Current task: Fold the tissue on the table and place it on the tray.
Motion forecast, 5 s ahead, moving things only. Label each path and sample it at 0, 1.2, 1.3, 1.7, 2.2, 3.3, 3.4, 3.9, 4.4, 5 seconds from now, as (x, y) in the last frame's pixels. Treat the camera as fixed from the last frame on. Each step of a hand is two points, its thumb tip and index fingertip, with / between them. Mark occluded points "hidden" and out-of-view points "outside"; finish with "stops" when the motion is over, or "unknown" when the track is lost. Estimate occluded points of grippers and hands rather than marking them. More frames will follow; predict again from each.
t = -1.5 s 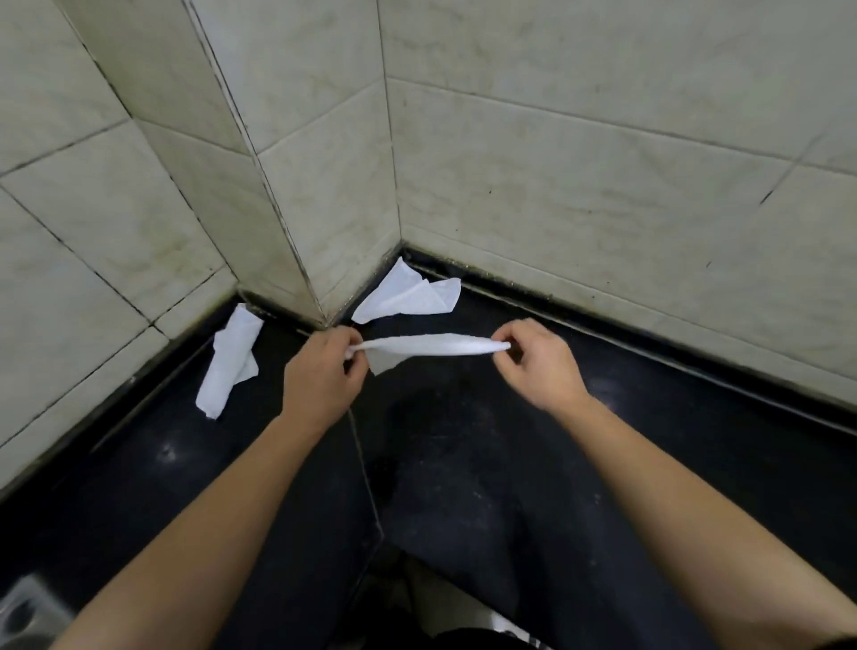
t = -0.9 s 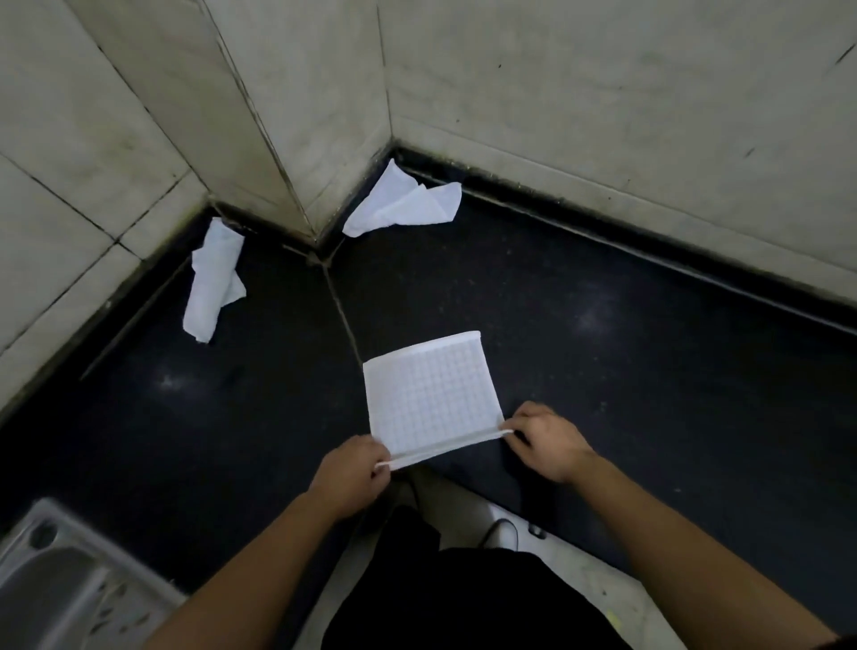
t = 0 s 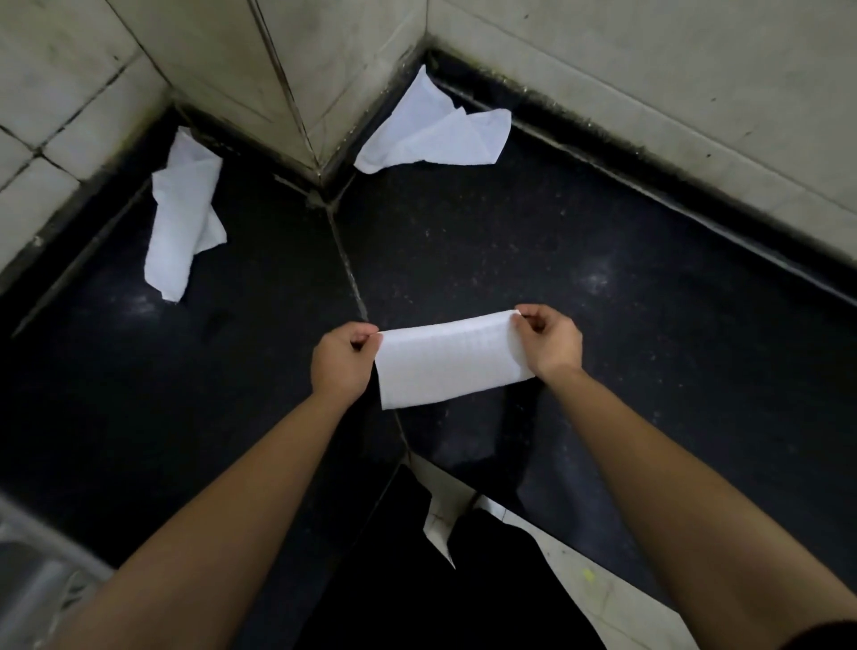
white tissue cloth: (450, 359) (454, 359) (454, 359) (457, 361) (435, 367) (408, 371) (409, 371) (410, 372) (412, 370) (473, 329)
left hand: (376, 337)/(375, 330) (406, 392)/(389, 343) (406, 393)/(390, 342) (406, 392)/(390, 343) (391, 378)/(367, 335) (391, 407)/(374, 340) (387, 409)/(372, 340) (389, 411)/(372, 341) (390, 411)/(372, 338) (434, 330)/(448, 320)
right hand: (519, 315)/(517, 310) (524, 345)/(536, 343) (523, 343)/(533, 348) (527, 339)/(534, 346) (503, 321)/(501, 317) (426, 384)/(431, 327) (430, 384)/(436, 323) (426, 391)/(433, 325) (435, 351)/(438, 356) (496, 308)/(498, 293)

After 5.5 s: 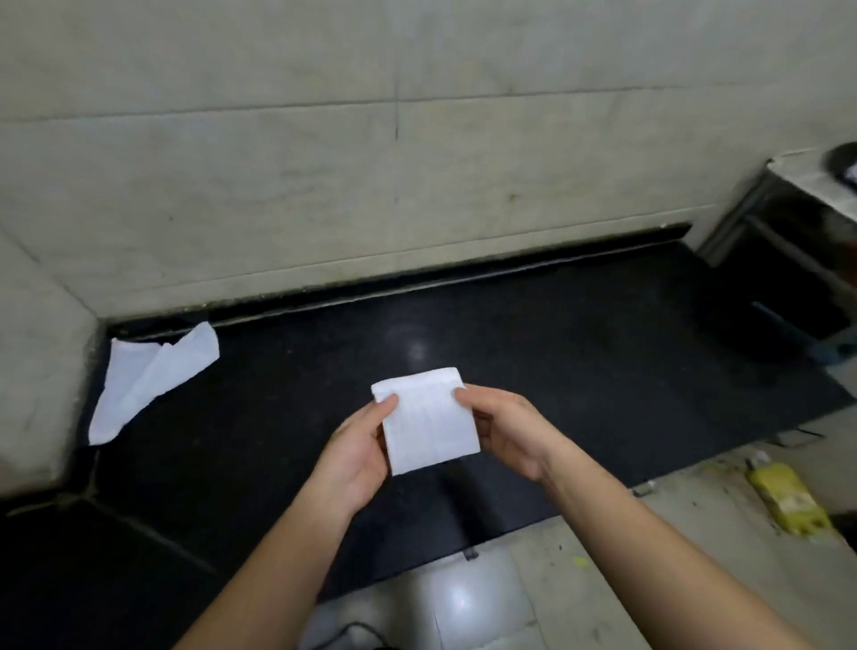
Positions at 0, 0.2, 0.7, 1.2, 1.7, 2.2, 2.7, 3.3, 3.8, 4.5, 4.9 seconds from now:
white tissue cloth: (426, 421) (531, 410) outside outside outside outside outside (848, 184) (843, 177) (843, 177) hidden
left hand: (398, 401)/(409, 397) (539, 389)/(538, 385) outside outside outside outside outside outside outside outside outside
right hand: (456, 397)/(445, 397) (595, 397)/(573, 391) outside outside outside outside outside outside outside outside outside

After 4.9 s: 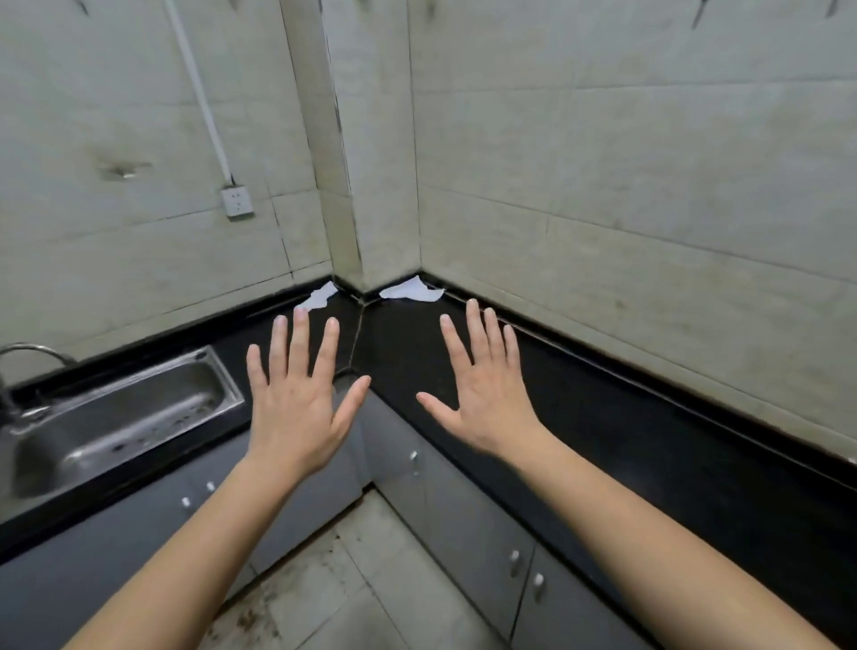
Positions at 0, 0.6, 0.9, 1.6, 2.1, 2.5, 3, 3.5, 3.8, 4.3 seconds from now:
white tissue cloth: (319, 296) (319, 296) (319, 296) (319, 296) (319, 296) (316, 306) (318, 330) (308, 333) (293, 326) (279, 314)
left hand: (360, 379)/(325, 327) (349, 277)/(329, 251) (310, 268)/(292, 246) (280, 275)/(268, 258) (300, 305)/(289, 304) (297, 325)/(294, 320) (288, 341)/(291, 334) (266, 324)/(269, 319) (264, 313)/(266, 307) (268, 298)/(270, 293)
right hand: (423, 392)/(451, 316) (395, 280)/(416, 241) (364, 272)/(379, 238) (325, 272)/(336, 247) (334, 295)/(330, 285) (325, 303)/(325, 296) (326, 322)/(337, 321) (334, 333)/(337, 336) (311, 332)/(316, 319) (281, 311)/(284, 308)

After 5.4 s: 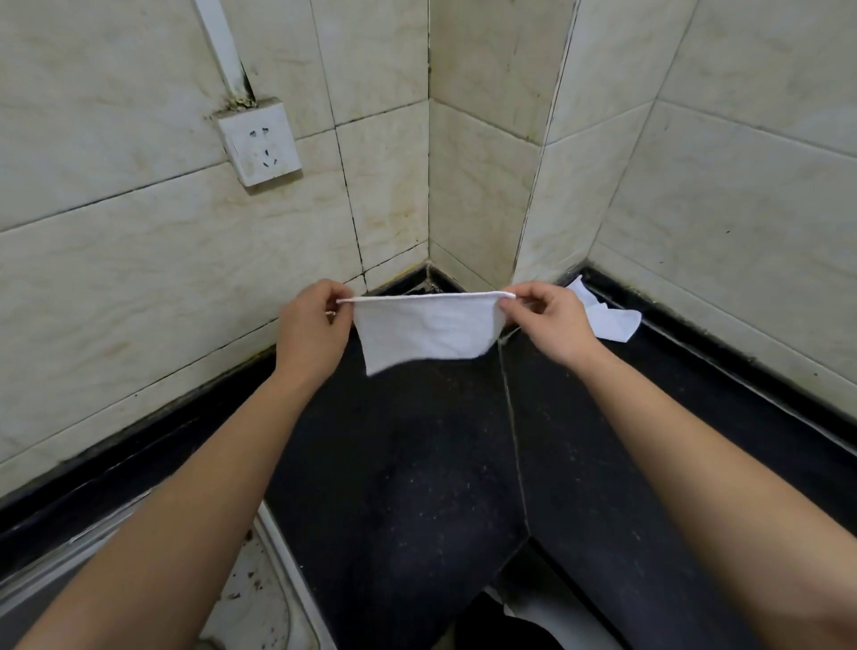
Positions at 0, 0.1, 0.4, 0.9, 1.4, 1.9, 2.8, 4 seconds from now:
white tissue cloth: (426, 327) (426, 323) (419, 443) (417, 490) (415, 465) (413, 461) (399, 465) (418, 462)
left hand: (344, 304)/(350, 299) (345, 324)/(348, 316) (353, 515)/(363, 501) (365, 558)/(369, 544) (350, 459)/(346, 454) (347, 458)/(344, 455) (363, 483)/(348, 458) (381, 472)/(361, 445)
right hand: (503, 301)/(500, 298) (498, 322)/(497, 319) (492, 481)/(484, 472) (491, 519)/(486, 518) (466, 428)/(468, 430) (460, 422)/(461, 420) (401, 430)/(401, 410) (462, 430)/(462, 413)

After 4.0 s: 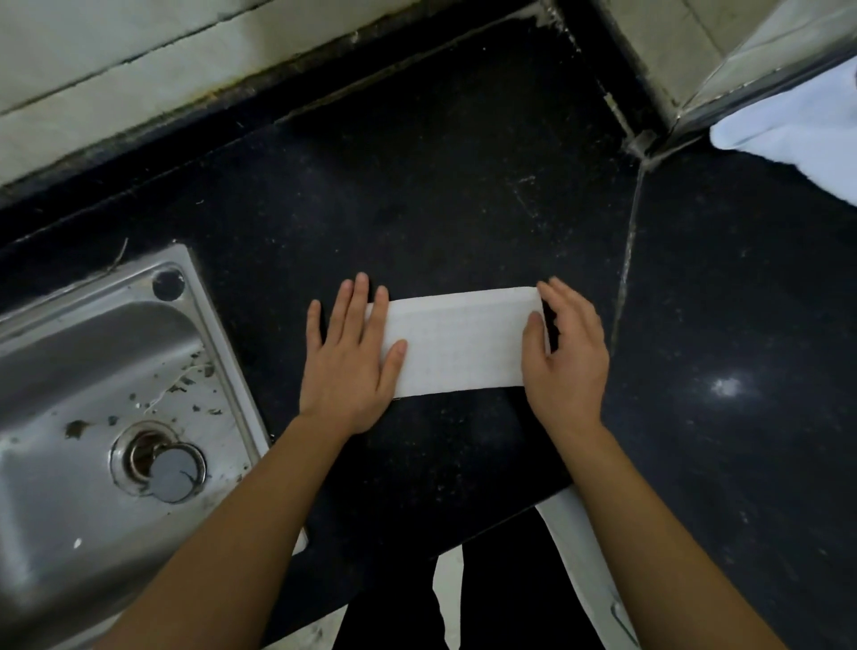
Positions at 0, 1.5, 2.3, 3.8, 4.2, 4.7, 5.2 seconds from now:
white tissue cloth: (455, 342) (457, 342) (397, 338) (396, 348) (396, 350) (405, 348) (403, 336)
left hand: (397, 340)/(374, 291) (397, 340)/(376, 292) (300, 353)/(297, 314) (371, 395)/(353, 305) (372, 396)/(354, 306) (359, 346)/(322, 284) (340, 296)/(369, 284)
right hand: (539, 313)/(545, 284) (527, 354)/(530, 358) (362, 380)/(365, 363) (410, 379)/(435, 288) (428, 332)/(462, 298) (416, 322)/(426, 321) (449, 297)/(427, 266)

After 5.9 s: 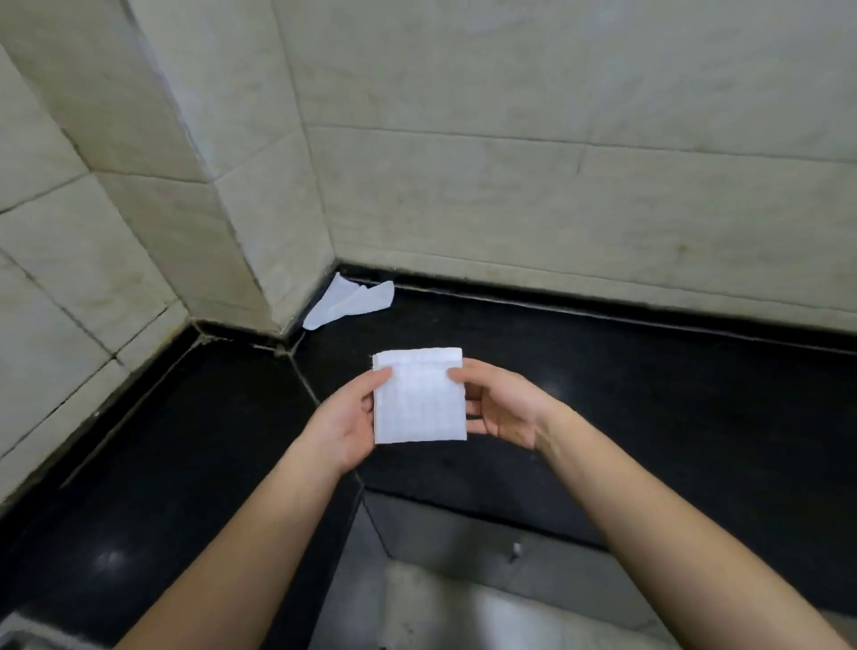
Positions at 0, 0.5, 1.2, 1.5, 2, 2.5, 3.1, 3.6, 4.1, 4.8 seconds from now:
white tissue cloth: (419, 395) outside outside outside outside outside outside outside outside hidden
left hand: (393, 375)/(399, 378) outside outside outside outside outside outside outside outside outside
right hand: (452, 376)/(434, 368) outside outside outside outside outside outside outside outside outside

